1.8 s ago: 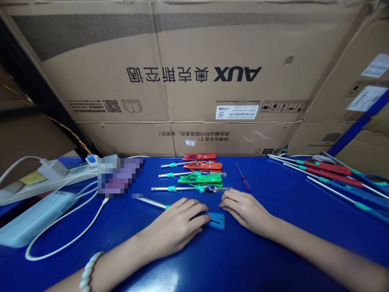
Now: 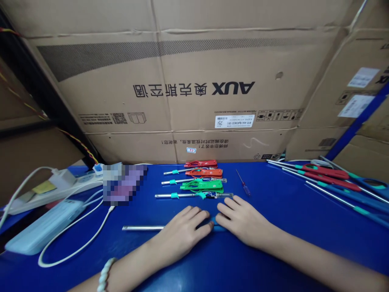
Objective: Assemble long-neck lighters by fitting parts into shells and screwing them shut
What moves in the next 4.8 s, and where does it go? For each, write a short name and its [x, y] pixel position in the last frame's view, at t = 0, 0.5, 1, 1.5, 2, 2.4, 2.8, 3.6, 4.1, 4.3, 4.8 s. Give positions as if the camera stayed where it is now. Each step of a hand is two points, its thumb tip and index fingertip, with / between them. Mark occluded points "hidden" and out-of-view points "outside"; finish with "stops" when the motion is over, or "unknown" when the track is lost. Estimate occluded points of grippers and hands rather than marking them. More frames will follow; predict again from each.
blue long-neck lighter: [196, 226] [197, 225] [190, 223] [189, 223] [188, 222] [189, 222] [189, 223] [193, 228] stops
small purple-handled screwdriver: [244, 185] [244, 185] [243, 183] [258, 166] [226, 192] [225, 194] [224, 197] [220, 207] [222, 205] [226, 205] [226, 205]
left hand: [206, 231]/[213, 226] [207, 231]/[214, 227] [200, 225]/[220, 216] [199, 224]/[220, 217] [200, 224]/[215, 217] [201, 225]/[217, 217] [202, 227]/[219, 219] [208, 233]/[223, 223] stops
right hand: [222, 218]/[222, 221] [214, 224]/[228, 225] [243, 188]/[251, 188] [255, 160]/[261, 163] [227, 190]/[221, 183] [228, 193]/[222, 188] [225, 199]/[218, 187] [225, 209]/[210, 198] [227, 202]/[212, 198] [221, 203]/[221, 201] [221, 207]/[216, 201]

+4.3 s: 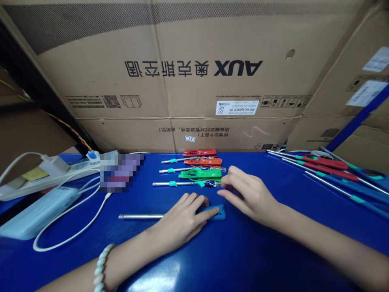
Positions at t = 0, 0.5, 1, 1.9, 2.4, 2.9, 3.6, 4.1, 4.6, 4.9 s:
right hand: [221, 191]/[221, 189] [220, 195]/[215, 189] [225, 192]/[210, 181] [226, 191]/[209, 185] [225, 193]/[210, 187] [223, 193]/[217, 188] [225, 194]/[205, 185] [227, 194]/[209, 181] [226, 190]/[216, 187] [225, 201]/[214, 192]

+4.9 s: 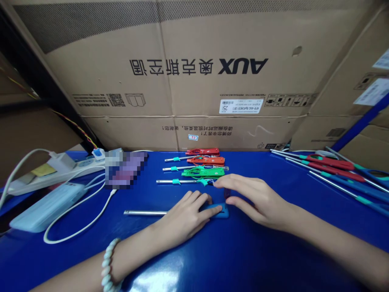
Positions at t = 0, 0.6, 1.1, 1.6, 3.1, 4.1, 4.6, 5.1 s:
blue long-neck lighter: [195, 213] [195, 213] [193, 210] [195, 209] [200, 207] [307, 182] [308, 184] [309, 186]
small purple-handled screwdriver: [227, 195] [233, 191] [233, 193] [231, 192] [238, 173] [240, 169] stops
left hand: [208, 217]/[224, 208] [209, 218]/[224, 209] [190, 175]/[201, 175] [207, 217]/[218, 211] [191, 212]/[216, 200] [198, 206]/[212, 201] [189, 190]/[198, 186] [195, 195]/[203, 178]
right hand: [229, 198]/[218, 190] [225, 193]/[225, 188] [226, 195]/[223, 189] [230, 194]/[214, 185] [231, 178]/[232, 178] [300, 180]/[298, 175] [266, 165]/[267, 163] [214, 177]/[212, 171]

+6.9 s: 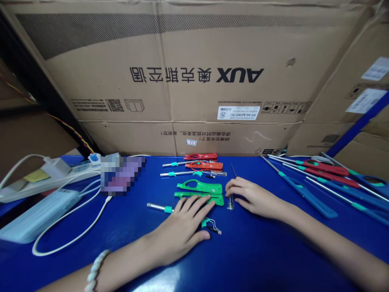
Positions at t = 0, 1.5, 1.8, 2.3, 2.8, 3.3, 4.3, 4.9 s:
green slim shell half: [201, 197] [210, 198] stops
clear lighter fuel tank: [231, 200] [228, 210] [232, 204] [234, 202] [231, 201] [225, 206] [220, 212] [217, 216]
left hand: [211, 234]/[219, 204] [203, 214]/[202, 217] [211, 188]/[212, 190] [213, 185]/[212, 191] [210, 196]/[206, 208] [213, 208]/[212, 216] [213, 210]/[211, 223] [209, 213]/[208, 226]
right hand: [236, 196]/[227, 198] [231, 214]/[228, 212] [234, 206]/[232, 205] [237, 203]/[237, 205] [231, 203]/[231, 202] [225, 211]/[218, 204] [225, 214]/[216, 210] [224, 217]/[215, 212]

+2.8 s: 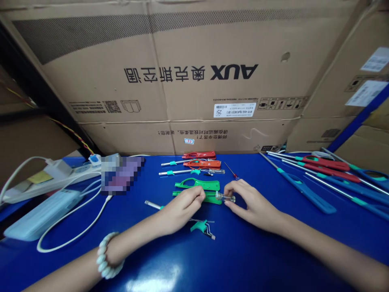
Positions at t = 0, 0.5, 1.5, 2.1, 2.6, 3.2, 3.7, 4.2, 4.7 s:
clear lighter fuel tank: [227, 198] [221, 203] [216, 209] [213, 213] [213, 211] [215, 207] [214, 208] [220, 198] [221, 214]
left hand: [205, 194]/[201, 205] [208, 205]/[207, 213] [208, 207]/[206, 220] [205, 210]/[204, 222] [206, 209]/[205, 220] [204, 205]/[205, 208] [204, 205]/[204, 212] [204, 210]/[204, 214] [192, 209]/[193, 215]
right hand: [227, 200]/[227, 199] [221, 208]/[214, 201] [220, 211]/[212, 207] [220, 214]/[212, 210] [218, 212]/[213, 207] [218, 211]/[213, 205] [218, 212]/[213, 205] [220, 201]/[217, 198] [220, 217]/[216, 217]

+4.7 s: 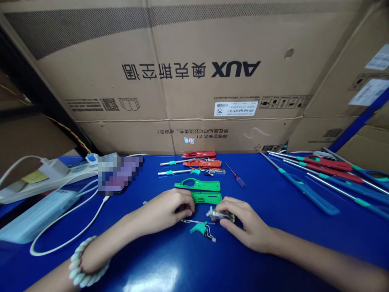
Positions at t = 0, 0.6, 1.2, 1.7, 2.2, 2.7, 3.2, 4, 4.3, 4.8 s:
metal lighter neck with teal trigger and wires: [181, 219] [183, 215] [178, 215] [177, 214] [177, 215] [175, 215] stops
clear lighter fuel tank: [222, 216] [219, 220] [218, 219] [220, 217] [221, 211] [219, 202] [218, 208] [217, 209] stops
left hand: [193, 210]/[193, 217] [182, 214]/[185, 217] [203, 216]/[208, 214] [204, 209]/[208, 213] [205, 211]/[202, 215] [203, 203]/[207, 206] [207, 206]/[206, 216] [206, 206]/[205, 216] [206, 208]/[204, 218] [208, 208]/[205, 220]
right hand: [222, 219]/[217, 218] [222, 228]/[214, 224] [221, 226]/[212, 222] [221, 220]/[215, 219] [221, 216]/[217, 214] [223, 204]/[215, 203] [220, 210]/[215, 208] [220, 211]/[214, 209] [219, 213]/[213, 211] [219, 214]/[213, 210]

